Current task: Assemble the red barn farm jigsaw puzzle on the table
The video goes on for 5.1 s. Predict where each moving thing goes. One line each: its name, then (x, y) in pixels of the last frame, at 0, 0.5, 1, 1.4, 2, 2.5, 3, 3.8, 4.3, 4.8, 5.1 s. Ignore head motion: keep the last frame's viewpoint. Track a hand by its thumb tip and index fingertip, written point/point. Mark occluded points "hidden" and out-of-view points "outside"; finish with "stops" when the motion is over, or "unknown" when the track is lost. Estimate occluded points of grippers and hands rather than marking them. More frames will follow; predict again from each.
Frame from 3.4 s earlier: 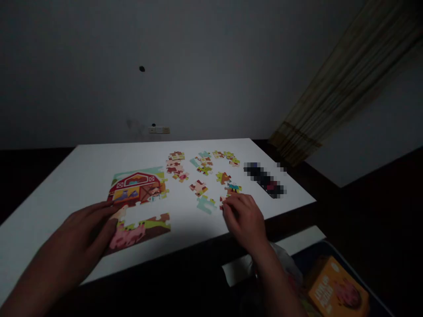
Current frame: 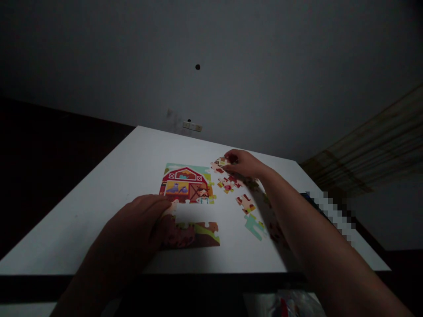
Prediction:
cream, red and green puzzle piece: (224, 161) (238, 158) stops
lime green puzzle piece: hidden (226, 165) (228, 164) (226, 182) (211, 182) (207, 183) (208, 181) (209, 182) stops
left hand: (166, 215)/(174, 208) (168, 215)/(176, 207) (167, 213)/(174, 207) (168, 216)/(176, 203) (160, 208)/(159, 212) (165, 209)/(168, 199) stops
right hand: (226, 167)/(224, 161) (235, 159)/(232, 159) (229, 168)/(231, 163) (232, 185)/(226, 176) (217, 182)/(212, 174) (210, 181)/(205, 178) (213, 179)/(204, 168) unknown

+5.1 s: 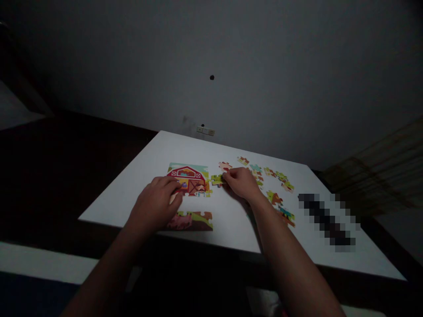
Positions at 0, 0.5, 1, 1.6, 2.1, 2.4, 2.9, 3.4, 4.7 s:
lime green puzzle piece: (217, 180) (219, 167) (215, 168) stops
yellow-green puzzle piece with dark spots: hidden (259, 183) (259, 183) (257, 181) (233, 171) (227, 172) (218, 174) (250, 185) (261, 198)
left hand: (181, 192)/(182, 188) (182, 191)/(182, 187) (183, 192)/(181, 188) (184, 192)/(182, 188) (180, 193)/(182, 189) (179, 194)/(182, 191) (179, 193)/(181, 191) (187, 198)/(188, 180) (196, 188)/(192, 173)
right hand: (226, 175)/(227, 185) (226, 170)/(223, 170) (225, 173)/(223, 177) (264, 187)/(261, 176) (243, 177)/(243, 181) unknown

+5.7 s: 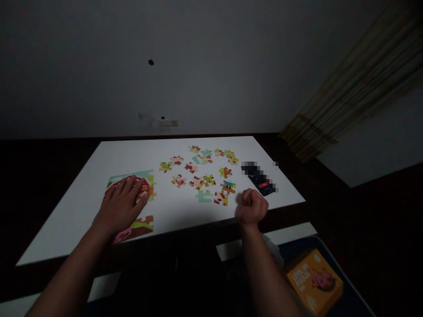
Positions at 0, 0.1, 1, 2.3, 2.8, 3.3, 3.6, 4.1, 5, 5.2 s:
puzzle piece with teal overalls: (229, 187) (229, 187) (229, 187) (149, 206) (147, 208) (143, 206) (143, 207) (145, 210) (145, 205) (146, 206)
left hand: (145, 195)/(142, 180) (145, 195)/(142, 180) (146, 194)/(143, 181) (134, 194)/(142, 192) (134, 194)/(142, 193) (133, 195)/(142, 193) (133, 196)/(142, 193) (144, 199)/(146, 191) stops
right hand: (252, 192)/(251, 207) (259, 190)/(257, 205) (252, 187)/(250, 197) (149, 205)/(151, 203) (148, 209)/(145, 204) (144, 213)/(139, 214) (141, 217)/(138, 215) (142, 217)/(141, 214) stops

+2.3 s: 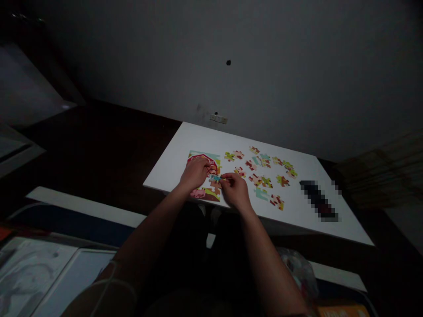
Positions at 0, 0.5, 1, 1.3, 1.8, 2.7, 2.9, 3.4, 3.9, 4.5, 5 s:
left hand: (208, 167)/(212, 168) (207, 167)/(212, 169) (206, 168)/(212, 168) (207, 168)/(212, 169) (214, 174)/(214, 168) (215, 172)/(215, 168) stops
right hand: (221, 180)/(221, 179) (220, 182)/(218, 178) (216, 184)/(212, 183) (214, 186)/(210, 184) (214, 186)/(211, 183) (213, 186)/(212, 183) (213, 186)/(213, 183) (214, 187)/(213, 184) (213, 188)/(207, 187) (210, 198)/(208, 188) (211, 196)/(209, 186)

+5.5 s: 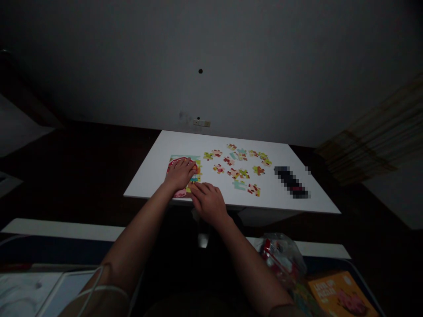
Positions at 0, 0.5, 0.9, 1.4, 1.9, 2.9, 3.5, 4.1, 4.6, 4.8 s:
left hand: (195, 171)/(196, 164) (167, 172)/(172, 166) (163, 182)/(167, 175) stops
right hand: (193, 197)/(188, 188) (217, 201)/(211, 199) (265, 191)/(262, 186) (258, 191)/(258, 183) stops

